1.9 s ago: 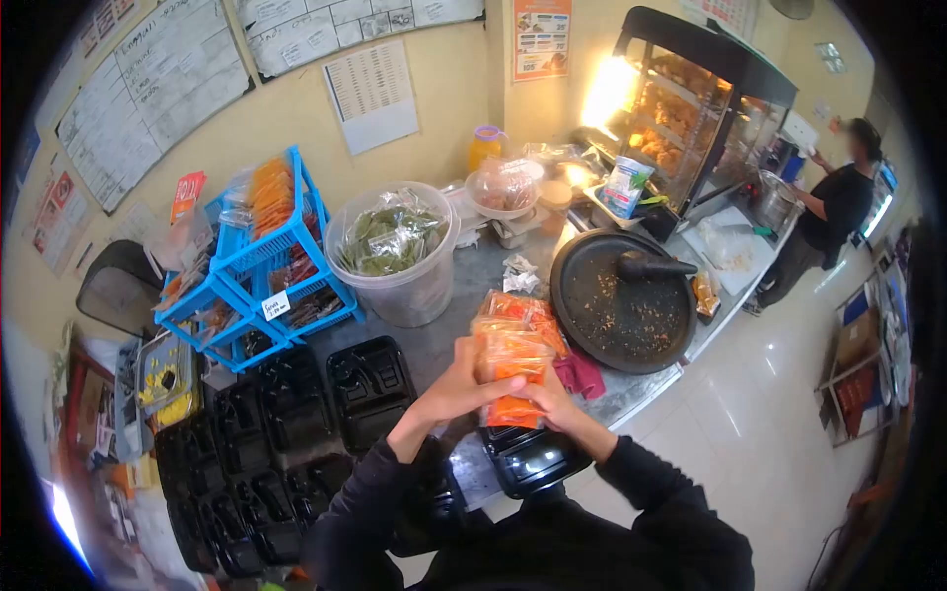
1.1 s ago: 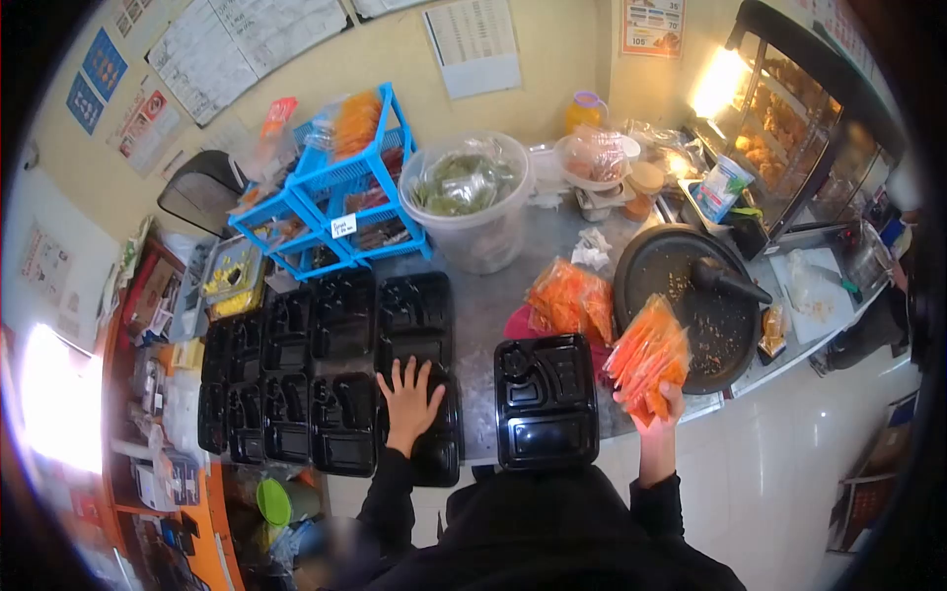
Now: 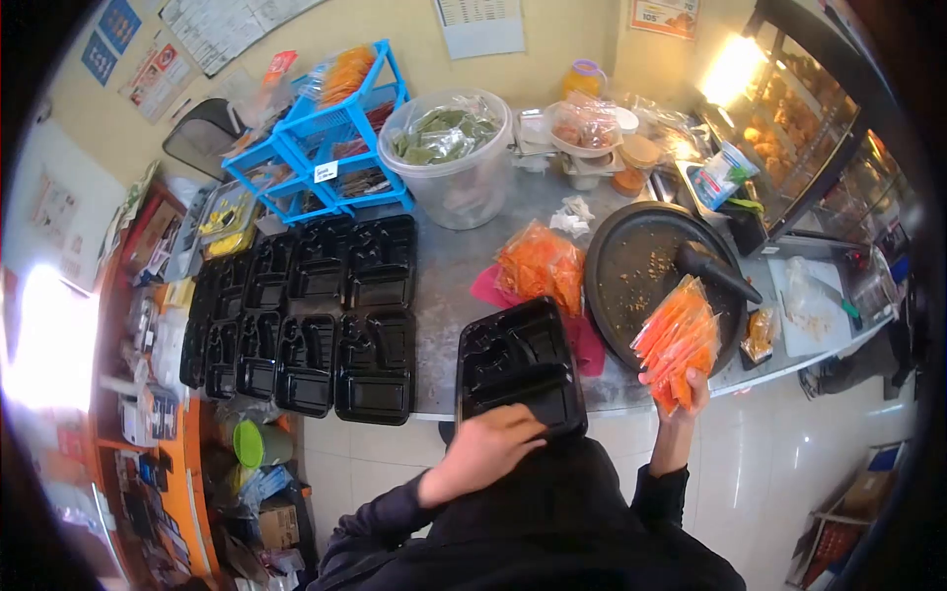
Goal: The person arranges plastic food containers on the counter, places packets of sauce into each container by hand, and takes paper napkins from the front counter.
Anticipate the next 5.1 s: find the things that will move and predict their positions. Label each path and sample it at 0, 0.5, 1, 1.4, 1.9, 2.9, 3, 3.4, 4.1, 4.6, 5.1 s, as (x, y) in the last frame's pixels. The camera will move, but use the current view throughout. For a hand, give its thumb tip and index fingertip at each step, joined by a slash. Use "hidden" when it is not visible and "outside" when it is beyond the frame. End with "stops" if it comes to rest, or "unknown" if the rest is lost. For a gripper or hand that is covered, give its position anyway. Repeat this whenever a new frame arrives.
bunch of orange sauce packets: (678, 344) (674, 352) (676, 373) (682, 364) (687, 346) (697, 356) (697, 355) (692, 352) (691, 355) (725, 363) (721, 351)
stack of black food trays: (519, 377) (526, 381) (526, 381) (532, 400) (555, 396) (551, 396) (551, 396) (551, 396) (551, 396) (550, 395) (545, 355)
pile of orange sauce packets: (540, 267) (540, 267) (540, 267) (540, 267) (540, 267) (542, 249) (544, 246) (553, 218) stops
pink cloth: (583, 340) (583, 340) (583, 340) (583, 340) (583, 340) (583, 340) (583, 340) (556, 265) (554, 262) (542, 257) (542, 257)
left hand: (544, 444)/(538, 430) (470, 318)/(466, 310) (480, 324)/(483, 307) (550, 467)/(567, 454) (561, 467)/(568, 457) (559, 299)/(559, 292) (559, 289)/(558, 286) (568, 304)/(549, 273) (549, 299)/(541, 277) (552, 472)/(554, 439) (564, 432)/(570, 416)
right hand: (693, 374)/(678, 330) (685, 386)/(674, 340) (686, 404)/(680, 360) (694, 395)/(683, 350) (701, 376)/(689, 334) (708, 385)/(699, 350) (708, 385)/(700, 350) (703, 379)/(693, 347) (708, 385)/(697, 341) (736, 390)/(725, 351) (738, 377)/(721, 340)

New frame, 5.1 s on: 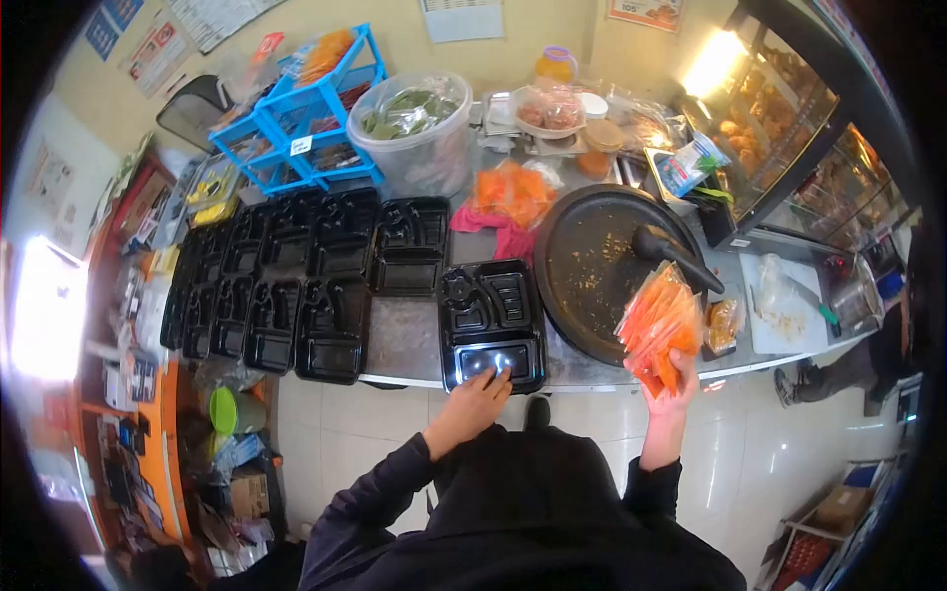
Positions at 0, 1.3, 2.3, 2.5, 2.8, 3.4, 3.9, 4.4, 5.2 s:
bunch of orange sauce packets: (660, 328) (589, 325) (401, 418) (377, 442) (338, 464) (203, 458) (159, 399) (161, 371) (170, 367)
orange sauce packet: hidden hidden hidden hidden hidden (219, 427) (172, 310) (166, 300) (169, 307)
left hand: (501, 400)/(508, 384) (414, 418)/(413, 390) (377, 483)/(378, 417) (356, 493)/(361, 434) (327, 492)/(340, 441) (195, 468)/(212, 438) (149, 411)/(157, 384) (150, 378)/(160, 363) (160, 376)/(169, 362)
right hand: (677, 356)/(662, 318) (605, 352)/(588, 307) (392, 468)/(427, 357) (381, 484)/(378, 402) (336, 479)/(324, 429) (193, 420)/(195, 417) (155, 305)/(159, 301) (155, 297)/(152, 296) (160, 304)/(157, 298)

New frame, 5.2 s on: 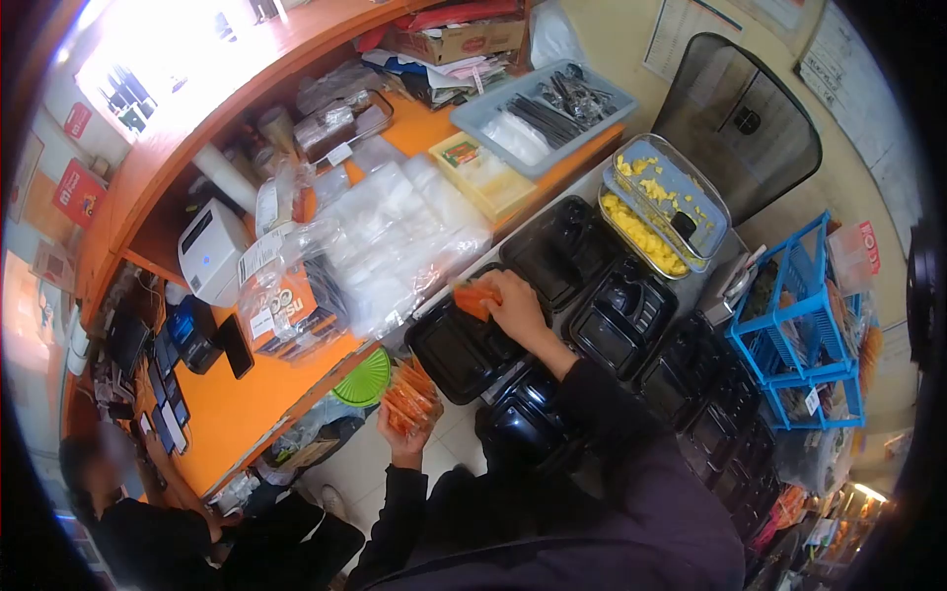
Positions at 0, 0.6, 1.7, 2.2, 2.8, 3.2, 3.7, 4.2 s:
bunch of orange sauce packets: (410, 397) (397, 407) (524, 406) (559, 414) (499, 436) (534, 516) (538, 540) (609, 518)
left hand: (378, 399)/(403, 376) (367, 407)/(392, 374) (489, 400)/(531, 371) (511, 401)/(535, 385) (467, 427)/(495, 411) (504, 497)/(531, 483) (515, 530)/(542, 517) (594, 508)/(613, 489)
right hand: (485, 302)/(483, 283) (566, 216)/(565, 200) (644, 281)/(641, 272) (606, 387)/(594, 380) (580, 386)/(580, 370) (577, 504)/(567, 498) (640, 437)/(638, 433) (641, 504)/(637, 497)

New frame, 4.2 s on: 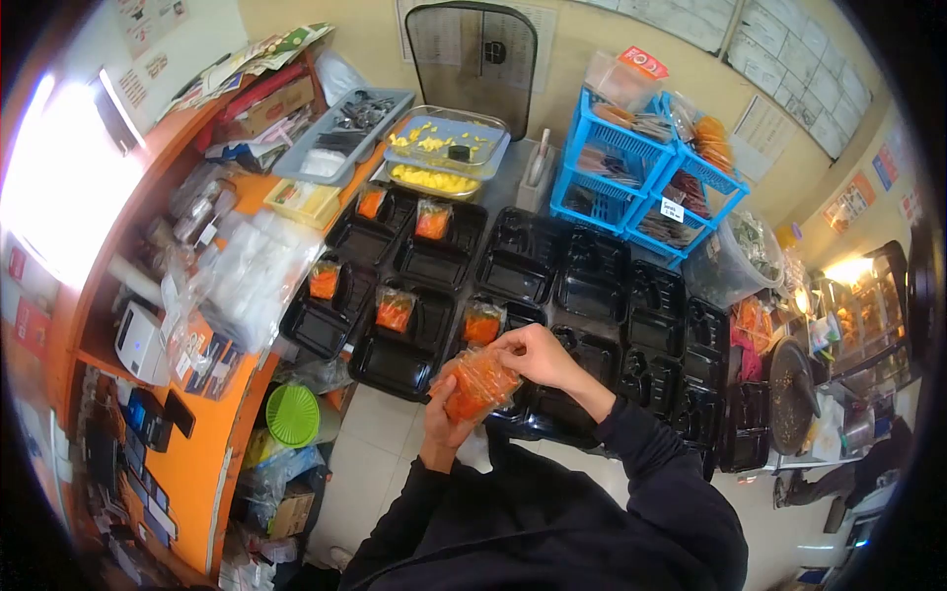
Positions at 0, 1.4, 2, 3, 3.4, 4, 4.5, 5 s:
bunch of orange sauce packets: (476, 384) (541, 318) (553, 334) (570, 353) (584, 370) (571, 414) (577, 406) (592, 393)
orange sauce packet: hidden hidden (572, 292) (585, 250) stops
left hand: (449, 377)/(465, 357) (514, 307)/(530, 298) (527, 313)/(547, 299) (531, 338)/(548, 328) (546, 361)/(552, 358) (554, 394)/(561, 395) (573, 390)/(575, 391) (575, 381)/(578, 370)
right hand: (493, 354)/(492, 353) (558, 295)/(554, 298) (597, 276)/(589, 275) (609, 328)/(597, 322) (610, 355)/(600, 342) (590, 315)/(590, 314) (586, 330)/(590, 326) (656, 273)/(651, 268)

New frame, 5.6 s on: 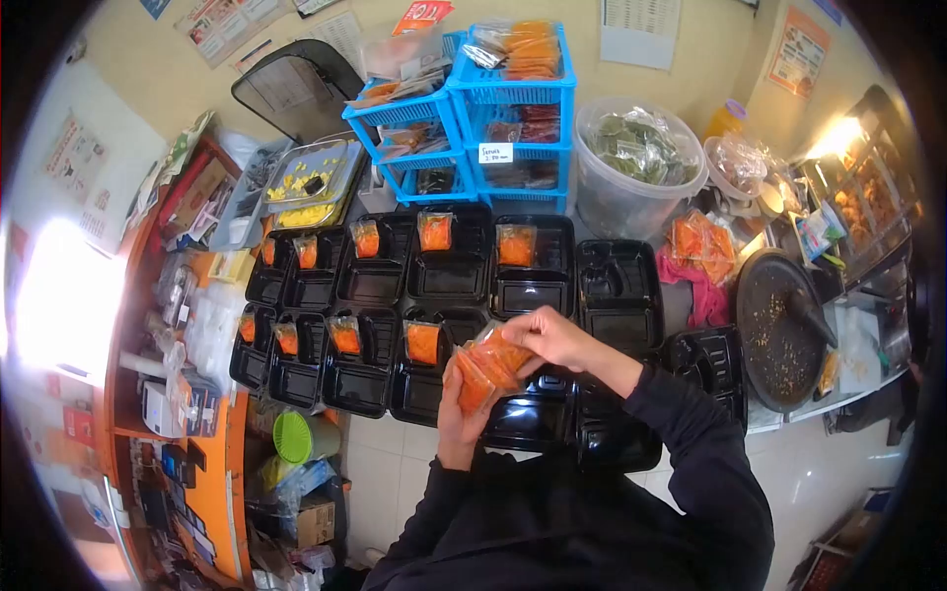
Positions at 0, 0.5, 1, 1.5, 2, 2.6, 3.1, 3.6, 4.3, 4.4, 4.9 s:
bunch of orange sauce packets: (485, 371) (448, 412) (511, 375) (555, 364) (525, 412) (628, 473) (807, 433) (831, 382) (714, 359) (716, 339) (724, 347)
stack of black food trays: (709, 377) (709, 377) (709, 377) (709, 377) (709, 377) (709, 377) (705, 387) (742, 394) (727, 399) (720, 397) (714, 394)
orange sauce packet: hidden hidden (601, 295) (596, 274) stops
left hand: (452, 368)/(464, 346) (420, 417)/(431, 396) (489, 378)/(500, 359) (536, 369)/(539, 348) (509, 409)/(515, 391) (614, 474)/(624, 455) (702, 461)/(704, 446) (740, 450)/(745, 441) (721, 457)/(727, 446) (713, 458)/(721, 444) (711, 454)/(727, 437)
right hand: (505, 330)/(491, 335) (491, 353)/(494, 339) (609, 282)/(605, 282) (590, 295)/(583, 309) (611, 394)/(604, 384) (645, 478)/(644, 461) (814, 444)/(815, 431) (838, 390)/(834, 382) (716, 366)/(729, 346) (715, 361)/(727, 336) (729, 334)/(710, 344)

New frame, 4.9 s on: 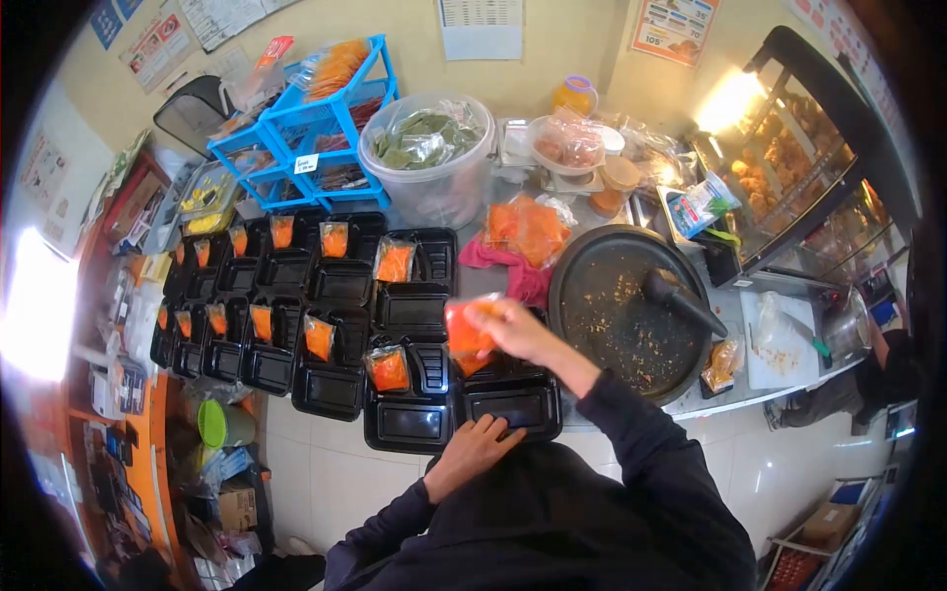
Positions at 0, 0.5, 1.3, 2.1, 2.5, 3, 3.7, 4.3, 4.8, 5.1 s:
bunch of orange sauce packets: (472, 324) (606, 280) hidden hidden hidden hidden (581, 542) (646, 496) hidden hidden
stack of black food trays: (506, 380) (508, 379) (511, 379) (540, 437) (551, 451) (536, 447) (513, 440) (478, 428) (407, 163) (423, 118)
black compartment food tray: hidden (502, 344) (456, 278) (520, 309) (498, 303) stops
black compartment food tray: hidden hidden hidden hidden hidden hidden hidden (529, 453) (565, 384) (502, 417)
orange sauce packet: (472, 361) (468, 314) (430, 248) (503, 292) (478, 275) (476, 284) stops
left hand: (501, 445)/(520, 429) (495, 429)/(523, 411) (435, 354)/(462, 336) (509, 377)/(527, 363) (485, 366)/(502, 352) (495, 488)/(469, 436) (423, 444)/(469, 408) (398, 432)/(447, 389) (318, 163)/(352, 141) (359, 112)/(392, 108)
right hand: (469, 309)/(459, 321) (626, 264)/(604, 250) (554, 427)/(564, 419) (581, 489)/(582, 474) (592, 496)/(590, 478) (586, 497)/(583, 467) (565, 525)/(552, 520) (598, 503)/(599, 486) (552, 483)/(537, 471) (491, 496)/(481, 484)

